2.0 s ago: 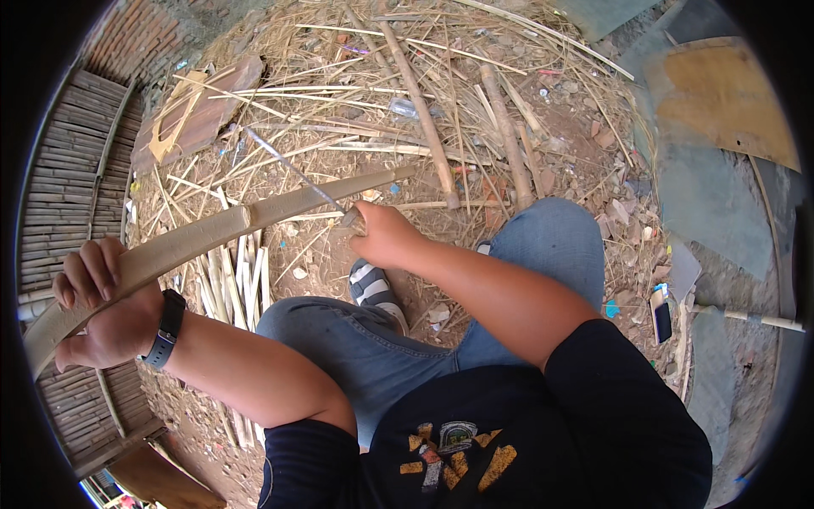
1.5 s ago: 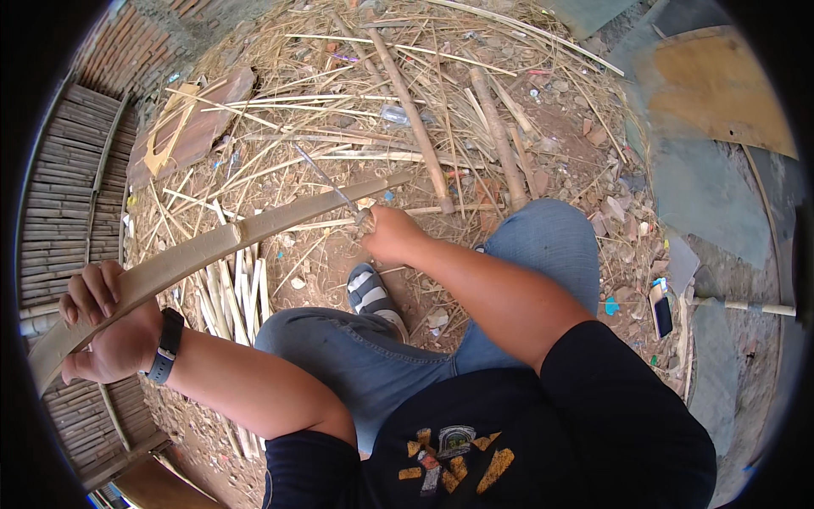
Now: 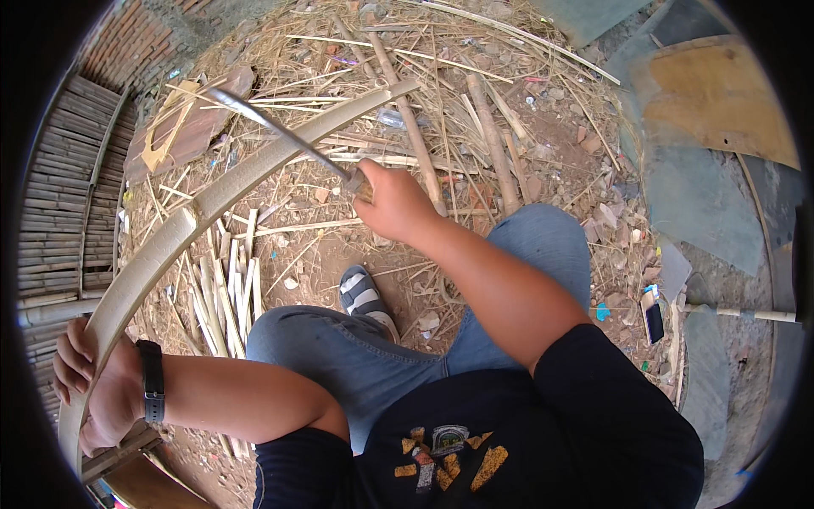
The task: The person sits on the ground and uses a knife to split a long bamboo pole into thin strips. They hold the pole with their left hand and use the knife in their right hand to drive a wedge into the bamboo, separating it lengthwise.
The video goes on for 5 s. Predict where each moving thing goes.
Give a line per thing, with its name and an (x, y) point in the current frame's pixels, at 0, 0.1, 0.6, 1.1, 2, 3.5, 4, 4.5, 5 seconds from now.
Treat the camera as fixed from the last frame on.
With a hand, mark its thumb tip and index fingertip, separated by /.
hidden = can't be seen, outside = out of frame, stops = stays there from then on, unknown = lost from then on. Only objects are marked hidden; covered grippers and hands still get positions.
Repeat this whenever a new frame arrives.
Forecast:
long split bamboo slat: (188, 219) (179, 228) (183, 227) (185, 226) (189, 231) (179, 242) (184, 235) (170, 237) (171, 238)
long steel knife with wooden handle: (299, 144) (324, 125) (308, 144) (280, 173) (284, 174) (302, 160) (319, 157) (365, 135) (363, 137)
right hand: (356, 203)/(364, 181) (363, 198)/(374, 178) (357, 211)/(366, 191) (346, 226)/(351, 203) (346, 228)/(352, 207) (358, 214)/(364, 192) (361, 213)/(369, 192) (369, 197)/(380, 182) (365, 198)/(379, 182)

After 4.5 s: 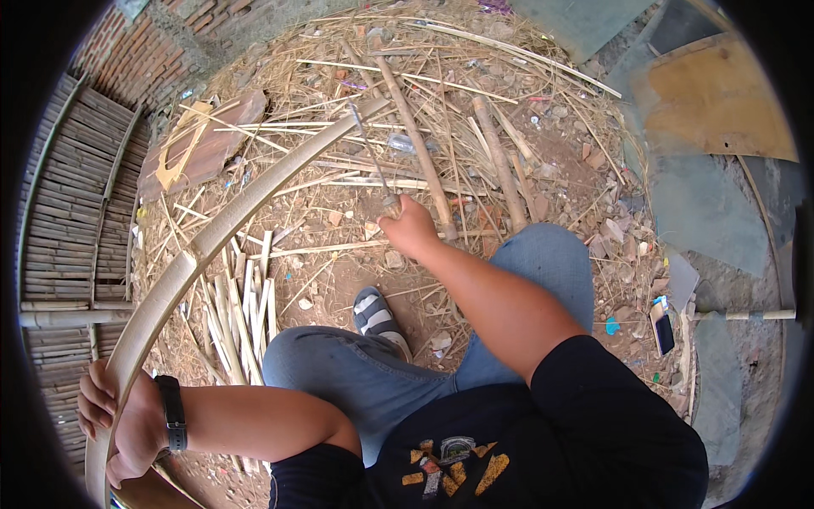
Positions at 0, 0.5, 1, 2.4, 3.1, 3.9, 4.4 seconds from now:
long split bamboo slat: (191, 258) (192, 259) (196, 253) (207, 251) (213, 259) (220, 272) (230, 260)
long steel knife with wooden handle: (375, 163) (373, 165) (372, 163) (277, 232) (335, 204) (334, 232) (327, 220)
left hand: (106, 480)/(94, 427) (105, 480)/(95, 429) (108, 483)/(95, 427) (86, 424)/(88, 369) (85, 401)/(94, 328) (78, 393)/(92, 330) (80, 381)/(98, 323)
right hand: (380, 222)/(390, 208) (377, 223)/(390, 207) (381, 222)/(393, 206) (355, 263)/(354, 237) (369, 261)/(375, 244) (362, 288)/(370, 271) (362, 273)/(366, 251)

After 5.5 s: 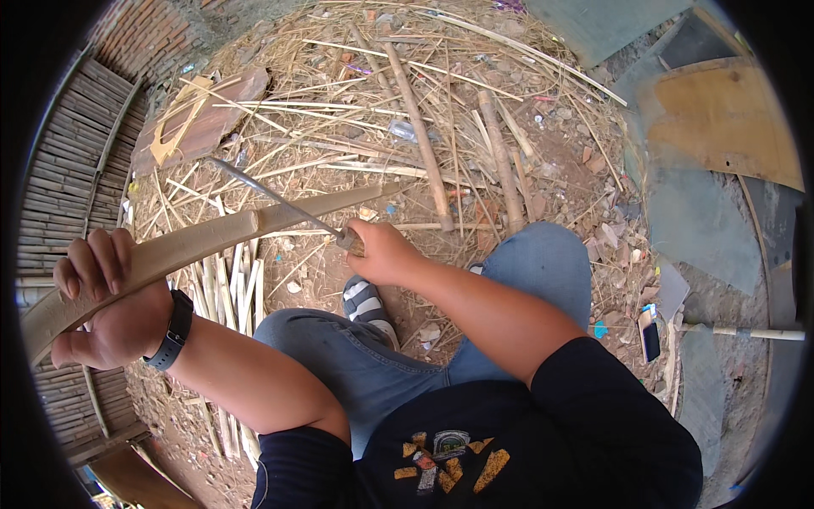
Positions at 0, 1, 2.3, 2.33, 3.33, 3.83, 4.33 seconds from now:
long split bamboo slat: (221, 233) (219, 235) (201, 259) stops
long steel knife with wooden handle: (293, 207) (336, 207) (257, 232) (261, 230) (343, 220) (361, 225) (357, 223)
left hand: (61, 367)/(79, 291) (58, 347)/(82, 280) unknown
right hand: (355, 258)/(360, 240) (364, 259)/(371, 243) (319, 287)/(325, 265) (317, 285)/(323, 263) (361, 267)/(369, 254) (376, 266)/(384, 253) (370, 266)/(380, 252)

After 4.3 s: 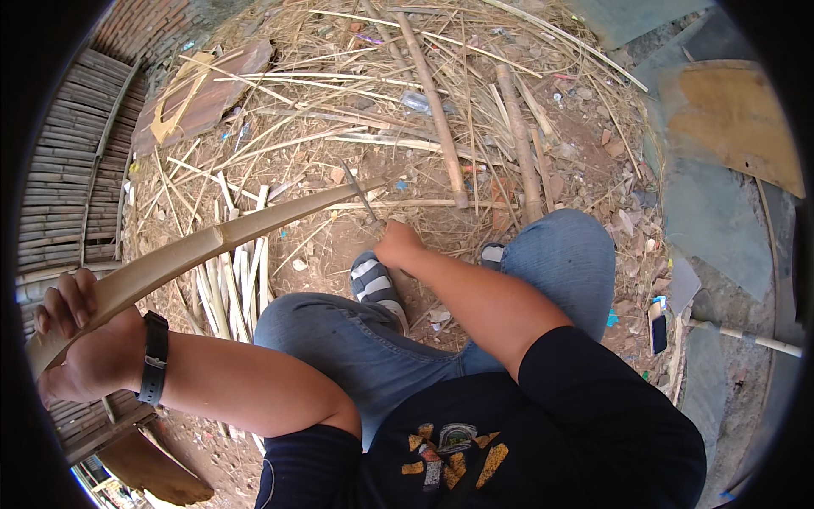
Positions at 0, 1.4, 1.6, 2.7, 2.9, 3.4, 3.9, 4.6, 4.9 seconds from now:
long steel knife with wooden handle: (365, 200) (372, 197) (374, 201) (342, 190) (357, 193) (365, 197) (346, 194) (307, 191) (355, 195)
right hand: (379, 245)/(389, 230) (378, 246)/(392, 235) (387, 245)/(396, 233) (362, 242)/(371, 227) (373, 243)/(384, 230) (376, 244)/(386, 230) (365, 242)/(376, 228) (340, 251)/(348, 234) (370, 246)/(381, 232)

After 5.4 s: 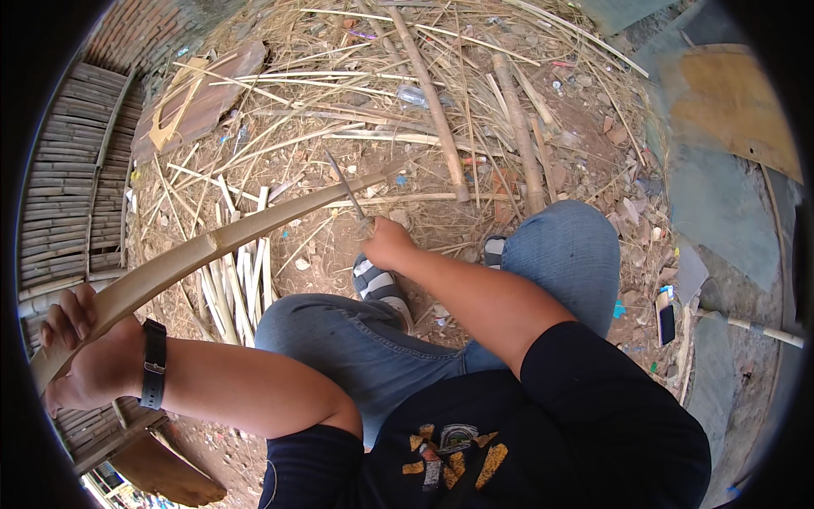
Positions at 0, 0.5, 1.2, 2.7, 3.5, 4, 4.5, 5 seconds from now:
long steel knife with wooden handle: (351, 193) (346, 194) (318, 191) (316, 188) (329, 189) (327, 187) stops
right hand: (365, 243)/(376, 232) (363, 247)/(370, 227) (348, 249)/(357, 231) (349, 243)/(356, 225) (355, 242)/(362, 229) unknown

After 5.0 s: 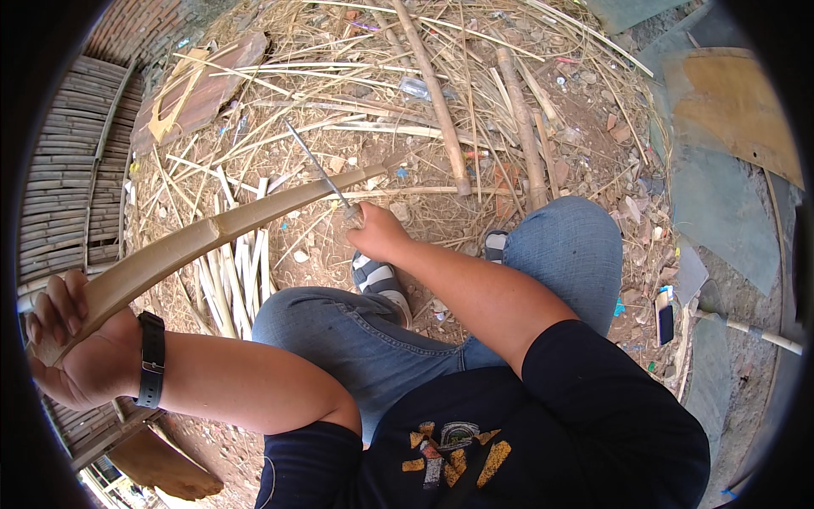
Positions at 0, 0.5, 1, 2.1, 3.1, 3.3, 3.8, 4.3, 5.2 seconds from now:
long steel knife with wooden handle: (324, 176) (313, 177) (337, 177) (296, 178) (315, 176) (332, 178) (345, 180) (327, 176) (335, 177)

